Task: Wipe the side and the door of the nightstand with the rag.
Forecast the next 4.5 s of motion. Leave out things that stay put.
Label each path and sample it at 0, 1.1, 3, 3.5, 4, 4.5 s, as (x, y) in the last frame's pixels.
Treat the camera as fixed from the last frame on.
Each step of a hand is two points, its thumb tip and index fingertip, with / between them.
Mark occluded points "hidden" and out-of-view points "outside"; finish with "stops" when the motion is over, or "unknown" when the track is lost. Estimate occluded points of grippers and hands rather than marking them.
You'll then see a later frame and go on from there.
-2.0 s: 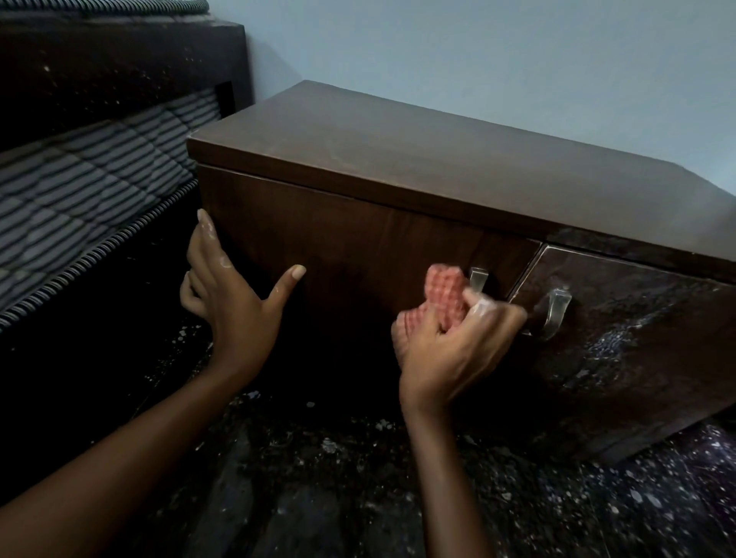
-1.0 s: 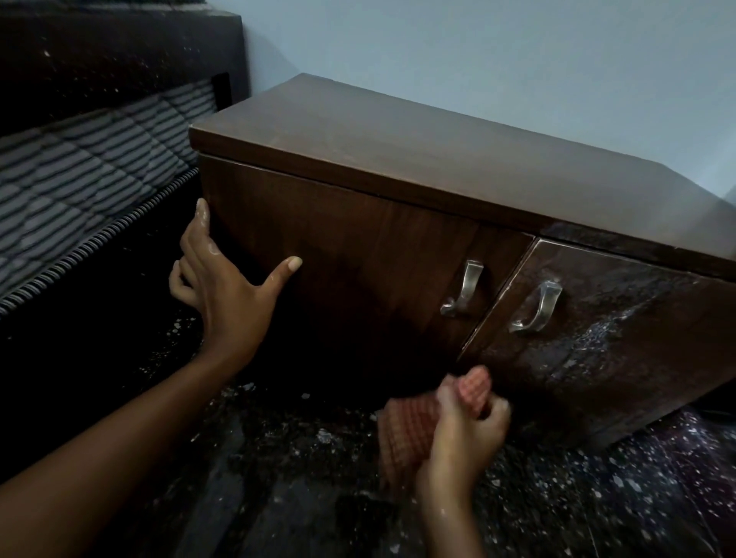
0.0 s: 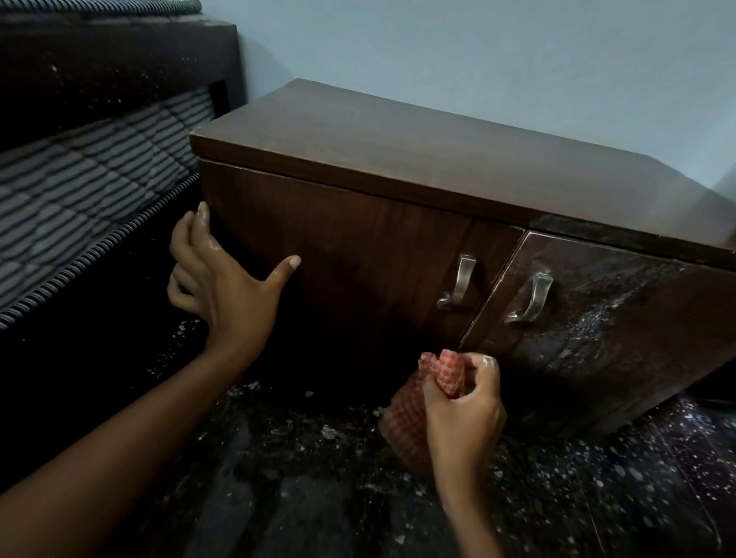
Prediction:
red checkered rag: (421, 403) (440, 292) (424, 412) (411, 411) (398, 411) (437, 407)
left hand: (292, 253)/(199, 207) (449, 274)/(444, 266) (353, 317)/(389, 230) (353, 320)/(390, 230) (354, 322)/(393, 232) (350, 321)/(387, 230)
right hand: (426, 364)/(447, 360) (471, 323)/(472, 305) (421, 441)/(434, 411) unknown

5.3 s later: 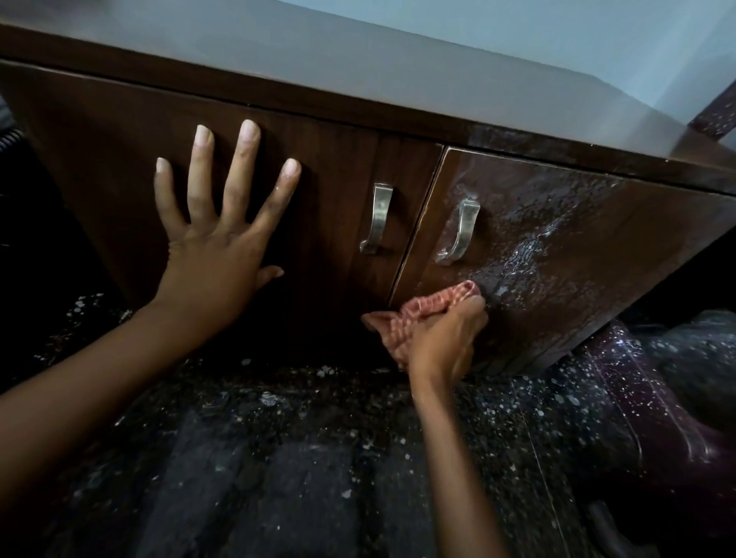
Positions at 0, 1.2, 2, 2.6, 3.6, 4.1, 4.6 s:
red checkered rag: (414, 316) (488, 291) (452, 199) (517, 215) (499, 168) (460, 167) (593, 239)
left hand: (270, 274)/(290, 159) (268, 274)/(286, 160) (268, 272)/(289, 159) (266, 271)/(287, 158) (266, 279)/(288, 159) (287, 262)/(286, 157) (441, 223)/(447, 112)
right hand: (439, 310)/(463, 297) (497, 294)/(507, 278) (484, 216)/(452, 194) (542, 232)/(527, 195) (538, 152)/(520, 133) (461, 172)/(447, 150) (633, 236)/(641, 208)

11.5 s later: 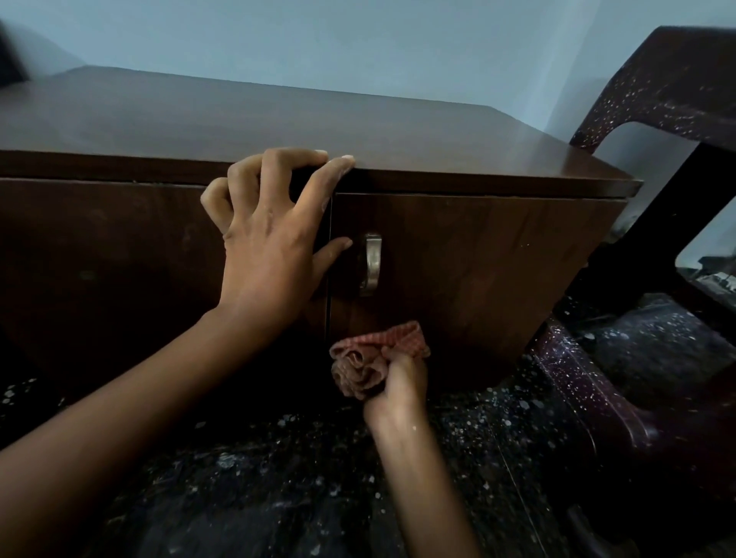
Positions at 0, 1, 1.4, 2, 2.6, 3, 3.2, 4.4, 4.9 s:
red checkered rag: (373, 356) (538, 235) (372, 268) (356, 271) (318, 287) (332, 274) (336, 302) (309, 172) (377, 185)
left hand: (342, 239)/(337, 158) (300, 197)/(323, 148) (252, 213)/(265, 152) (250, 225)/(273, 148) (247, 226)/(271, 147) (249, 225)/(275, 150) (249, 224)/(272, 150) (164, 216)/(202, 154) outside
right hand: (379, 351)/(385, 336) (543, 241)/(569, 212) (381, 257)/(392, 238) (356, 282)/(363, 241) (240, 330)/(342, 268) (280, 325)/(330, 262) (331, 343)/(339, 288) (308, 202)/(304, 182) (377, 213)/(378, 179)

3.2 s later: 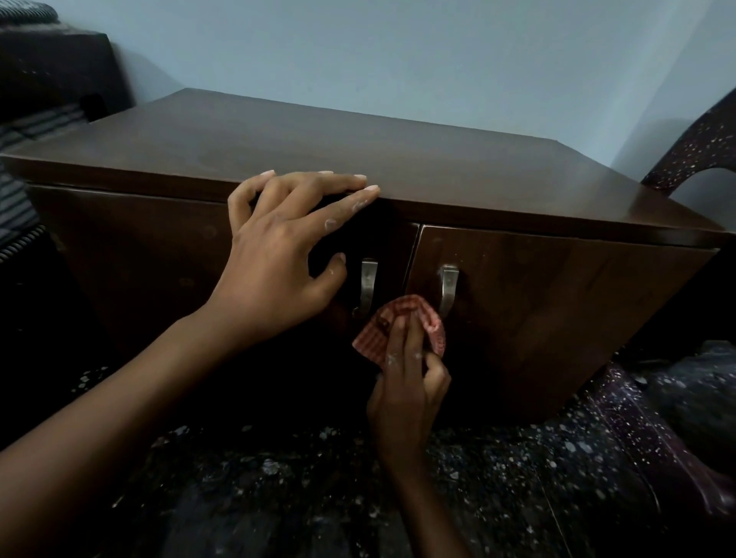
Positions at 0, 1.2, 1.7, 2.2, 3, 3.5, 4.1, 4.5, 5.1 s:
red checkered rag: (399, 326) (402, 205) (467, 222) (77, 258) (251, 355) (215, 394) (543, 386) (614, 291) (468, 203)
left hand: (343, 250)/(374, 184) (276, 240)/(313, 185) (28, 266)/outside outside/(10, 281) (70, 485)/(99, 477) (130, 500)/(144, 505) (284, 472)/(288, 469) (348, 416)/(361, 412) unknown
right hand: (389, 365)/(405, 313) (401, 234)/(394, 214) (464, 248)/(468, 216) (92, 293)/(66, 263) (259, 392)/(234, 353) (222, 441)/(199, 414) (512, 404)/(545, 389) (609, 310)/(649, 288) unknown

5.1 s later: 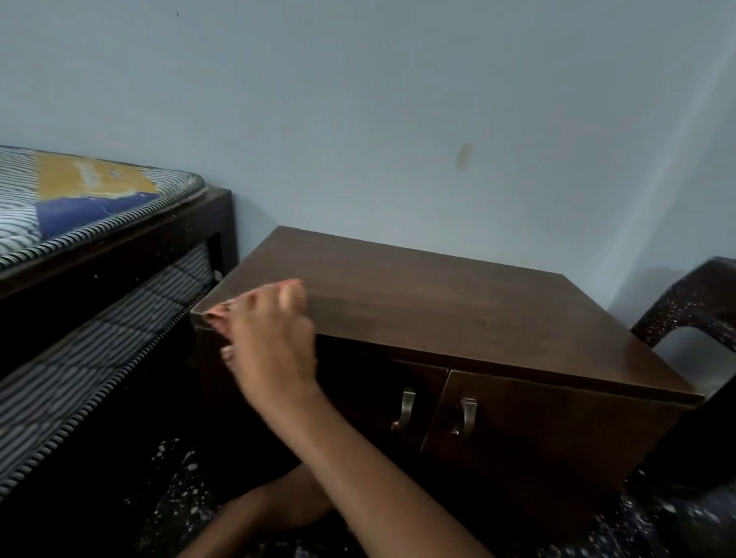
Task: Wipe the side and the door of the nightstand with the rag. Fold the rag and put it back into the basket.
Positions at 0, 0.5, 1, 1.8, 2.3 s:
red checkered rag: (484, 357) (352, 283) (453, 52) outside outside

